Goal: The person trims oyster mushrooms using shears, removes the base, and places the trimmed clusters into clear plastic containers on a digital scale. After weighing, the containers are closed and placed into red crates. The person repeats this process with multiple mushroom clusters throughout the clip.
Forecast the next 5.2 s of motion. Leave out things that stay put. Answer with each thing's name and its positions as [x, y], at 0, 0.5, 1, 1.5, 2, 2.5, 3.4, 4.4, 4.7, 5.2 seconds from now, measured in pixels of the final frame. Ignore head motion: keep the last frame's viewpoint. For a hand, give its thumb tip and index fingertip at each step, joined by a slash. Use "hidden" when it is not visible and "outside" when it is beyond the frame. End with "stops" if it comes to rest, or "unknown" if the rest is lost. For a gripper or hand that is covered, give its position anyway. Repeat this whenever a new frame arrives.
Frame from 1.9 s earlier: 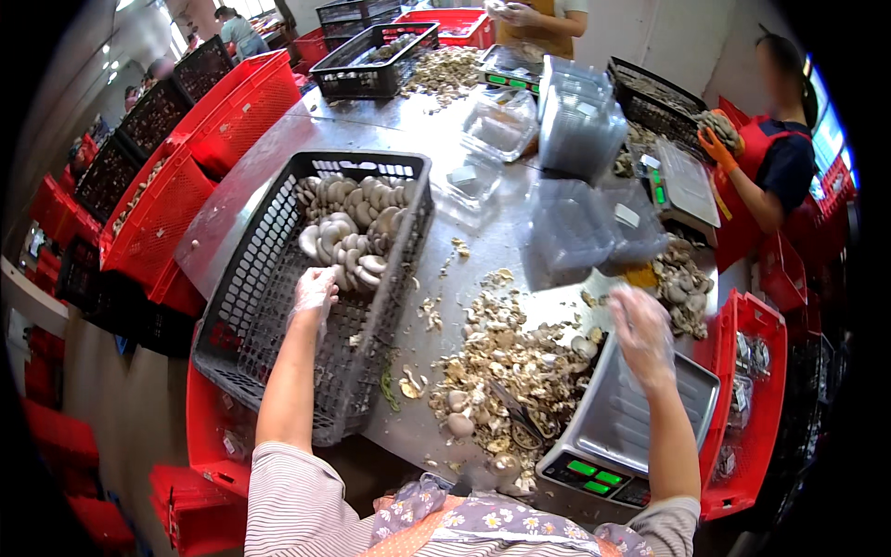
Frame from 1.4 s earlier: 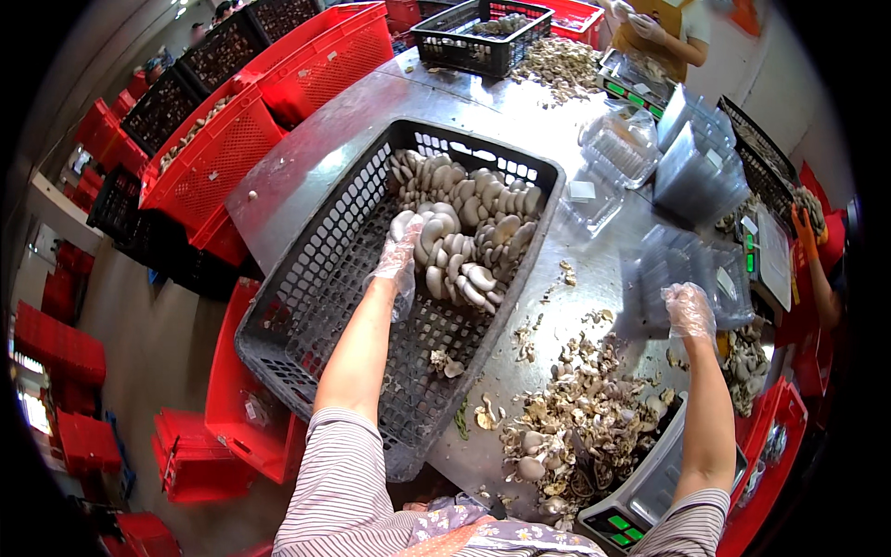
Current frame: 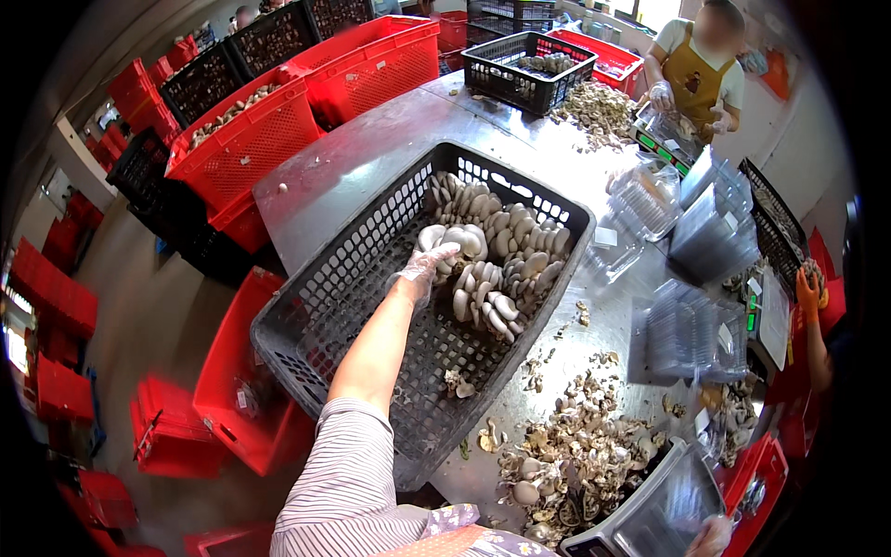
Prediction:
large oyster mushroom cluster: [452, 244] [436, 246] [486, 271] [600, 490] [550, 497] [517, 488] [538, 476] [603, 522] stops
clear plastic clamshell container: [689, 487] [673, 504] [682, 491] stops
black-handled metal shears: [574, 499] [574, 499] [574, 499] [571, 490] [569, 483] [567, 476] [571, 521] [581, 530] [583, 522] [574, 533]
left hand: [456, 248]/[449, 235] [434, 231]/[429, 248] [438, 265]/[460, 253] [559, 520]/[572, 427] [511, 456]/[559, 450] [484, 443]/[546, 448] [540, 473]/[558, 441] [595, 542]/[615, 494] [595, 553]/[617, 508] [598, 546]/[612, 502]
right hand: [708, 522]/[710, 516] [678, 556]/[689, 539] [626, 465]/[634, 438] [607, 504]/[606, 452] [593, 536]/[612, 498] [564, 512]/[581, 487] [559, 550]/[593, 522] outside/[610, 529] [575, 549]/[611, 520] [566, 554]/[575, 526]

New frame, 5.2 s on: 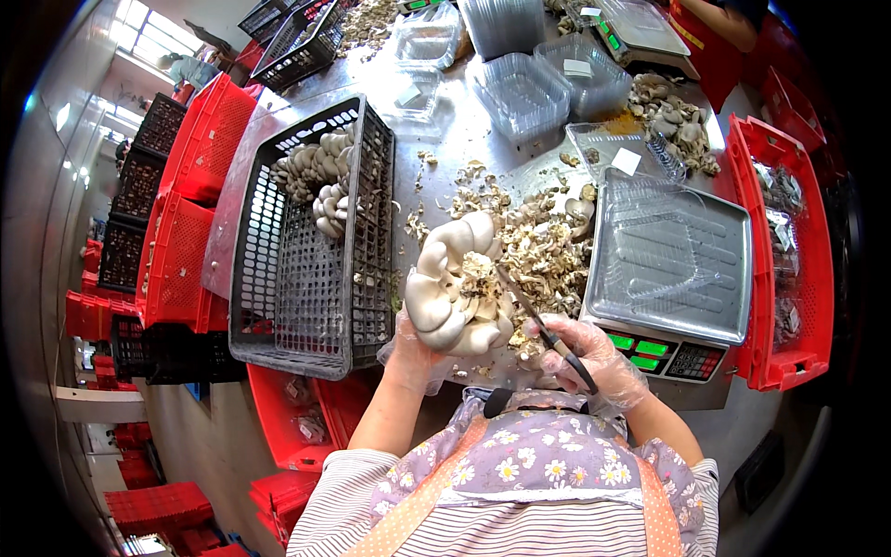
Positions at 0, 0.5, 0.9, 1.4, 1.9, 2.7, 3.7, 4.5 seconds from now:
large oyster mushroom cluster: [459, 284] [469, 286] [468, 284] [481, 289] [456, 288] [452, 279] [467, 277] [468, 279]
black-handled metal shears: [548, 334] [547, 319] [550, 328] [550, 321] [548, 324] [545, 328] [548, 311] [552, 309]
left hand: [506, 323]/[474, 267] [531, 335]/[514, 267] [509, 302]/[494, 256] [524, 325]/[506, 279] [479, 335]/[472, 280] [503, 333]/[483, 270] [501, 324]/[481, 266] [513, 323]/[492, 263]
right hand: [541, 360]/[536, 325] [551, 352]/[553, 292] [547, 357]/[545, 306] [541, 346]/[544, 297] [534, 349]/[541, 307] [525, 357]/[529, 317] [530, 339]/[542, 286] [544, 324]/[551, 284]

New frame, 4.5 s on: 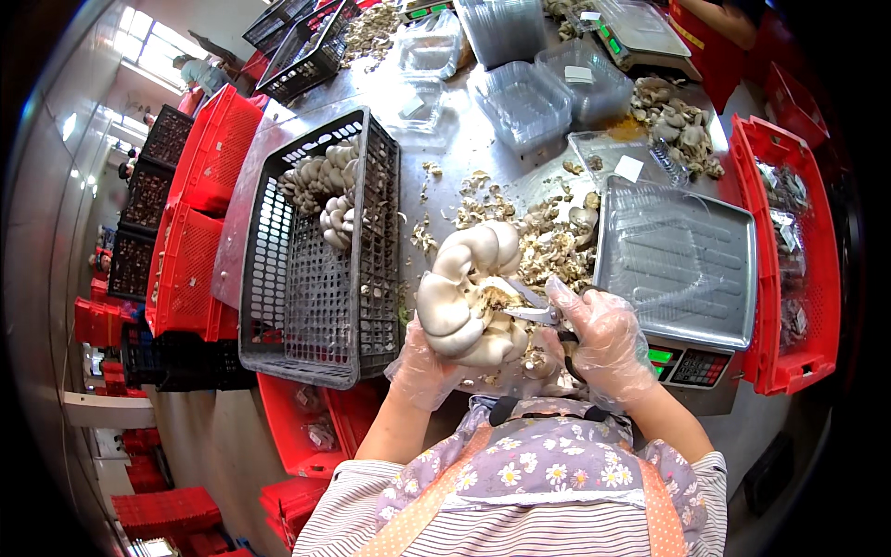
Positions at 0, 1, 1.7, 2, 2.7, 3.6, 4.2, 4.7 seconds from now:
large oyster mushroom cluster: [471, 292] [453, 291] [459, 302] [459, 297] [425, 279] [532, 275] [638, 242] [670, 226]
black-handled metal shears: [555, 319] [554, 325] [550, 322] [548, 331] [536, 313] hidden hidden [534, 295]
left hand: [514, 335]/[494, 276] [486, 348]/[462, 293] [507, 347]/[476, 296] [505, 334]/[480, 286] [418, 294]/[396, 268] [518, 377]/[490, 245] [578, 238]/[583, 218] [621, 240]/[633, 236]
right hand: [548, 334]/[554, 294] [539, 349]/[547, 301] [542, 336]/[546, 295] [529, 349]/[540, 308] [525, 330]/[538, 292] [593, 245]/[519, 242] [660, 167]/[626, 210] [639, 177]/[646, 191]

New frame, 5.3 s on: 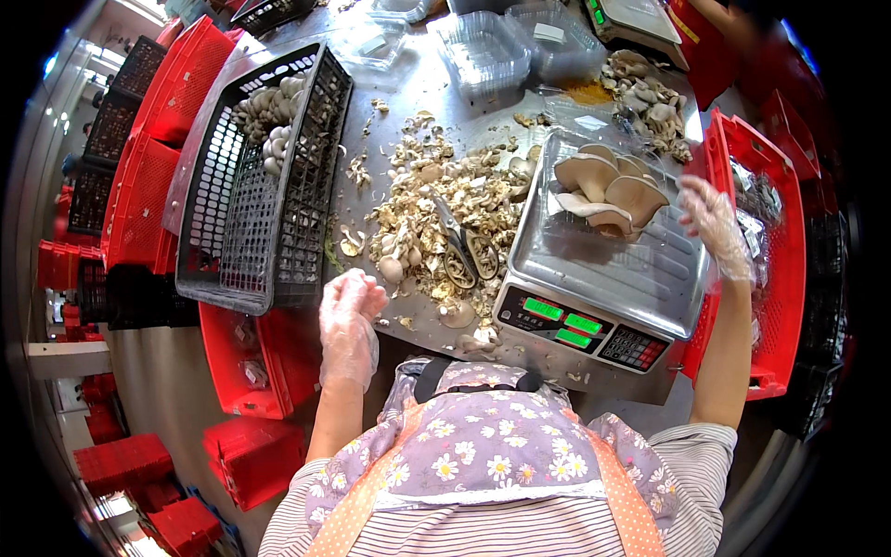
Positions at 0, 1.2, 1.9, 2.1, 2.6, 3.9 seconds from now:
clear plastic clamshell container: [601, 178] [622, 219] [625, 211] stops
small pale oyster mushroom: [455, 313] [433, 307] [392, 294] [400, 292] [409, 294] [379, 255]
small brown-capped mushroom cluster: [391, 267] [391, 267] [391, 267] [391, 267] [391, 267] [369, 283]
left hand: [361, 279]/[362, 273] [423, 300]/[425, 285] [397, 291]/[403, 274] [389, 284]/[397, 273] [409, 278]/[394, 229] [369, 256]/[399, 239]
right hand: [682, 197]/[679, 184] [670, 305]/[671, 281] [401, 314]/[402, 274] [395, 298]/[400, 276] [435, 323]/[448, 307] [444, 250]/[465, 209]

